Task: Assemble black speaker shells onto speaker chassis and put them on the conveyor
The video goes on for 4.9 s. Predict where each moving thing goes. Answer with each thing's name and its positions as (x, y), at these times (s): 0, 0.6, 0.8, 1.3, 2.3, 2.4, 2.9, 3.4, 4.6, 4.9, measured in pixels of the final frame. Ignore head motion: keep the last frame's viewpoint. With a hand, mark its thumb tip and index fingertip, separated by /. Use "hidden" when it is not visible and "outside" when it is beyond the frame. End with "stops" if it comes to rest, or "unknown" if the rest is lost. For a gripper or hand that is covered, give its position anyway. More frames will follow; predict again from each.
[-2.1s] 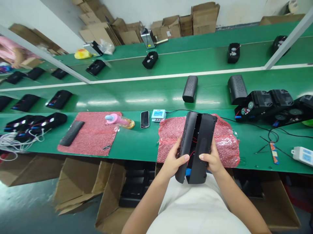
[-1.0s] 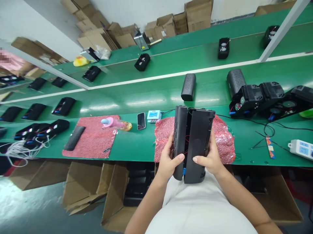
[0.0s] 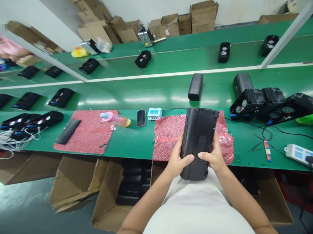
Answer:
black speaker with shell: (199, 143) (200, 148) (203, 147) (210, 148) (156, 145) (155, 145) (158, 144) (151, 146) (163, 145) (164, 145)
black speaker with shell: hidden hidden hidden hidden (196, 144) (196, 144) (195, 144) (184, 145) (181, 145) (180, 146)
left hand: (193, 155)/(184, 132) (198, 168)/(180, 137) (201, 175)/(181, 137) (201, 184)/(181, 138) (155, 140)/(140, 134) (151, 134)/(135, 127) (165, 141)/(157, 129) (157, 139)/(148, 128) (165, 139)/(160, 129) (165, 139)/(159, 129)
right hand: (199, 153)/(211, 125) (206, 152)/(211, 129) (209, 158)/(214, 132) (211, 172)/(210, 137) (207, 140)/(205, 138) (208, 140)/(206, 139) (196, 145)/(202, 140) (177, 145)/(192, 138) unknown

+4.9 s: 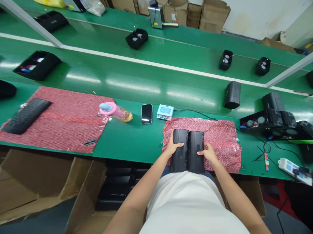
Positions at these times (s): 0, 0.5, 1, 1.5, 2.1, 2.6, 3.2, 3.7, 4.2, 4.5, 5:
left hand: (183, 144)/(173, 131) (183, 144)/(173, 132) (181, 145)/(173, 133) (182, 145)/(172, 133) (181, 152)/(172, 134) (182, 152)/(172, 134) (182, 155)/(172, 136) stops

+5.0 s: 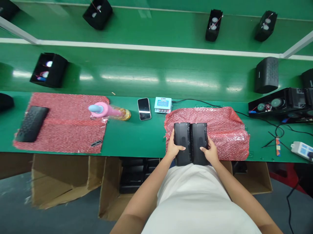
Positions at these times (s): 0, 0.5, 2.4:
black speaker with shell: (200, 144) (200, 144) (213, 141)
right hand: (201, 147)/(206, 135) (200, 147)/(205, 135) (217, 144)/(213, 138)

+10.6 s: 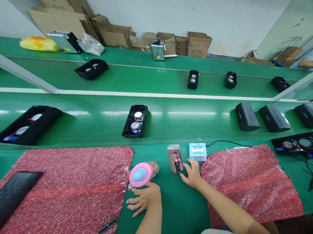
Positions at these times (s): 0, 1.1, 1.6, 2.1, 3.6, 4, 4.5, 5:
right hand: (182, 174)/(183, 165) (173, 174)/(176, 157) (176, 171)/(179, 159) (175, 174)/(177, 159) (178, 170)/(178, 165) (169, 169)/(172, 155) (168, 172)/(169, 160) (168, 165)/(175, 150)

